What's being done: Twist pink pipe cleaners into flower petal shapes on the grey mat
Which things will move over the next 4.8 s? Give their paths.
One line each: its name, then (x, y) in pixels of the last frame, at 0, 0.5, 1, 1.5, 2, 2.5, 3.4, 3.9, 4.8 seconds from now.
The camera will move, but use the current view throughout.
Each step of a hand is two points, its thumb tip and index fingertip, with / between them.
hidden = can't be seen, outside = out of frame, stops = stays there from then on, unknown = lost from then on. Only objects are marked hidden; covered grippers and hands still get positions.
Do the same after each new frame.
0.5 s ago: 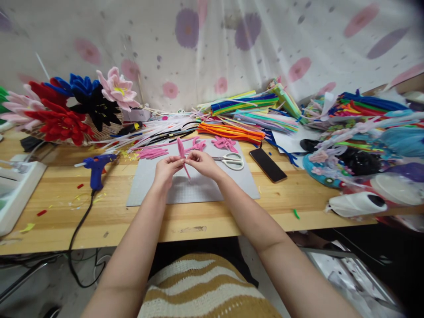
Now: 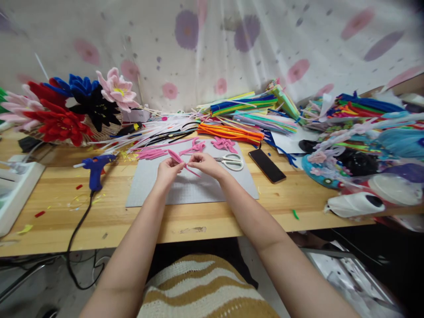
right hand: (187, 164)/(191, 166) (187, 162)/(185, 164) (192, 163)/(193, 163) (195, 157)/(194, 157) (188, 165)/(190, 169) (188, 167)/(191, 170) (189, 169)/(190, 173) (189, 165)/(191, 169) (188, 164)/(189, 169)

